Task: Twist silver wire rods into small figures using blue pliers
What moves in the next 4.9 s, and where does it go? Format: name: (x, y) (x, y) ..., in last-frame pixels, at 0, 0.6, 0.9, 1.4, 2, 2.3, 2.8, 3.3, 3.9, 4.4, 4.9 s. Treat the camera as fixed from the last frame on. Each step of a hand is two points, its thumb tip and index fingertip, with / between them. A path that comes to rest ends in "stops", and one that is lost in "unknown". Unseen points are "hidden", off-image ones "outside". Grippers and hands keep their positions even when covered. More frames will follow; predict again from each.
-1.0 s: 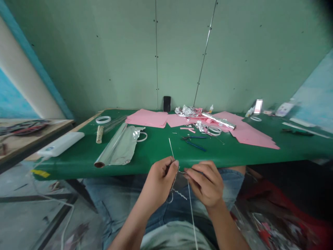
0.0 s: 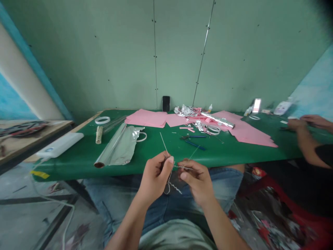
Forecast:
silver wire figure: (175, 167) (179, 164) (174, 162) (173, 165) (173, 163) (175, 168) (167, 164) (170, 168) (171, 163) (175, 167) (174, 164)
left hand: (172, 157)/(167, 172) (176, 158)/(172, 169) (171, 152)/(166, 165) (171, 155)/(167, 168) (168, 158)/(163, 170) (170, 160)/(166, 171) (163, 152)/(159, 168) (166, 156)/(162, 171) (166, 153)/(163, 168) (170, 164)/(170, 173) (168, 156)/(166, 170)
right hand: (180, 177)/(177, 168) (184, 160)/(182, 165) (182, 165)/(176, 163) (184, 166)/(177, 166) (181, 166)/(178, 168) (176, 170)/(179, 176) (192, 166)/(190, 164) (180, 170)/(176, 171) (183, 166)/(178, 162) (180, 155)/(182, 174) (184, 164)/(181, 164)

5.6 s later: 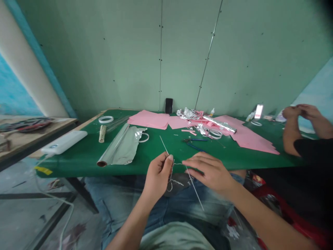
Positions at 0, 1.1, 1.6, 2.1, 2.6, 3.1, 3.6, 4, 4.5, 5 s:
silver wire figure: (176, 164) (180, 161) (182, 164) (185, 170) (181, 164) (185, 166) (183, 166) (185, 172) (180, 166) (176, 161)
left hand: (172, 155)/(169, 170) (180, 160)/(181, 171) (179, 160)/(183, 170) (180, 169)/(184, 175) (177, 159)/(179, 170) (179, 168)/(183, 166) (180, 164)/(184, 173) (178, 171)/(183, 172) (176, 162)/(179, 172) (171, 158)/(176, 163)
right hand: (188, 169)/(182, 166) (193, 160)/(194, 152) (193, 165)/(188, 160) (187, 172)/(193, 182) (190, 166)/(187, 163) (191, 156)/(190, 171) (195, 164)/(189, 159) (185, 173)/(190, 184) (188, 170)/(185, 169) (192, 162)/(195, 156)

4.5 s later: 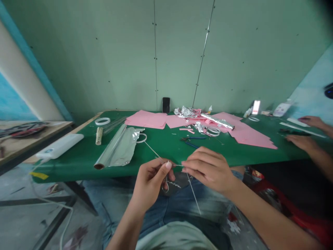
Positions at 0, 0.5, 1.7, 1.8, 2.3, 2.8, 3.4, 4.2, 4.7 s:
silver wire figure: (176, 165) (172, 160) (173, 166) (174, 165) (179, 172) (186, 171) (191, 177) (191, 179) (195, 185)
left hand: (172, 162)/(175, 171) (167, 158)/(172, 163) (171, 158)/(170, 171) (171, 159)/(172, 171) (173, 168)/(177, 174) (184, 168)/(186, 183) (187, 169)/(187, 183) (191, 173)/(187, 190) (192, 182)/(194, 193)
right hand: (184, 169)/(182, 169) (189, 161)/(190, 155) (187, 168)/(180, 169) (186, 171)/(181, 171) (180, 172)/(190, 180) (198, 171)/(194, 167) (198, 183)/(196, 182) (198, 184)/(197, 183) (196, 189)/(205, 201)

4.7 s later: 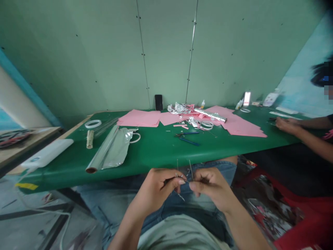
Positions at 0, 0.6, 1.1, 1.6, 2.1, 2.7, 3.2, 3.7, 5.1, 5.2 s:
silver wire figure: (186, 181) (179, 172) (175, 168) (165, 159) (164, 163) (158, 169) (165, 177) (166, 175) (158, 175) (158, 174)
blue-handled pliers: (186, 138) (186, 138) (186, 138) (186, 138) (186, 138) (185, 148) (177, 187) (178, 186) (181, 177) (182, 175)
left hand: (184, 178)/(186, 188) (178, 166)/(178, 180) (173, 162)/(174, 176) (162, 157)/(166, 167) (160, 162)/(166, 174) (164, 163)/(164, 172) (166, 175)/(163, 176) (169, 175)/(167, 174) (166, 168)/(166, 182) (167, 168)/(168, 179)
right hand: (187, 184)/(197, 195) (190, 173)/(183, 171) (189, 168)/(183, 159) (185, 140)/(185, 135) (185, 140)/(185, 134) (184, 152)/(182, 135) (186, 185)/(176, 164) (191, 183)/(177, 164) (201, 166)/(181, 158) (202, 165)/(182, 157)

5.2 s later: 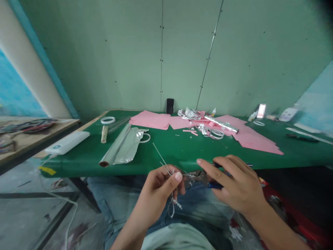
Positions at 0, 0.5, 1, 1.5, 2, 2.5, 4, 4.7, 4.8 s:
silver wire figure: (174, 176) (179, 170) (179, 170) (182, 165) (177, 170) (175, 170) (175, 166) (178, 167) (180, 169)
blue-handled pliers: (206, 180) (209, 178) (206, 182) (204, 178) (207, 171) (207, 171) (205, 164) (196, 184) (197, 185)
left hand: (184, 171)/(182, 182) (177, 169)/(181, 179) (178, 170)/(183, 178) (179, 169)/(182, 169) (178, 165)/(175, 177) (178, 167)/(175, 177) (177, 160)/(173, 168) (172, 170)/(179, 169) (174, 171)/(181, 171)
right hand: (216, 173)/(197, 161) (210, 180)/(195, 163) (200, 182)/(189, 168) (202, 178)/(191, 164) (214, 168)/(195, 158) (215, 168)/(196, 157) (210, 164)/(190, 156) (186, 188)/(180, 170) (186, 188)/(180, 170)

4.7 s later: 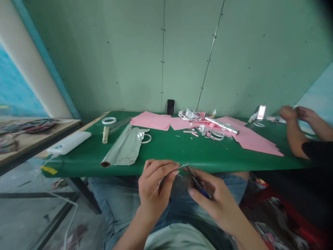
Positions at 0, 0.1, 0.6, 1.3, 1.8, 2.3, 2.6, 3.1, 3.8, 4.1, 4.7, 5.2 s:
silver wire figure: (181, 167) (182, 169) (183, 171) (183, 170) (183, 169) (178, 171) (178, 169) (178, 170) (186, 173) (182, 174) (180, 173) (175, 167)
blue-handled pliers: (198, 184) (199, 185) (199, 186) (196, 188) (198, 186) (196, 186) (196, 185) (197, 186) (208, 183) (208, 183) (207, 183) (206, 179)
left hand: (174, 170)/(181, 169) (176, 171)/(183, 171) (177, 173)/(184, 172) (176, 172)/(183, 172) (177, 171)/(183, 170) (181, 171)/(182, 170) (181, 170)/(185, 167) (183, 171)/(185, 167) (184, 165)/(187, 175) (183, 170)/(182, 175) (189, 172)/(184, 176) (180, 163)/(177, 167)
right hand: (189, 188)/(182, 171) (189, 188)/(182, 171) (189, 191)/(183, 172) (188, 195)/(180, 177) (192, 186)/(185, 172) (188, 189)/(180, 174) (188, 186)/(182, 172) (189, 188)/(181, 172) (205, 180)/(194, 168) (209, 179)/(196, 169) (210, 182)/(196, 169) (208, 179)/(199, 161)

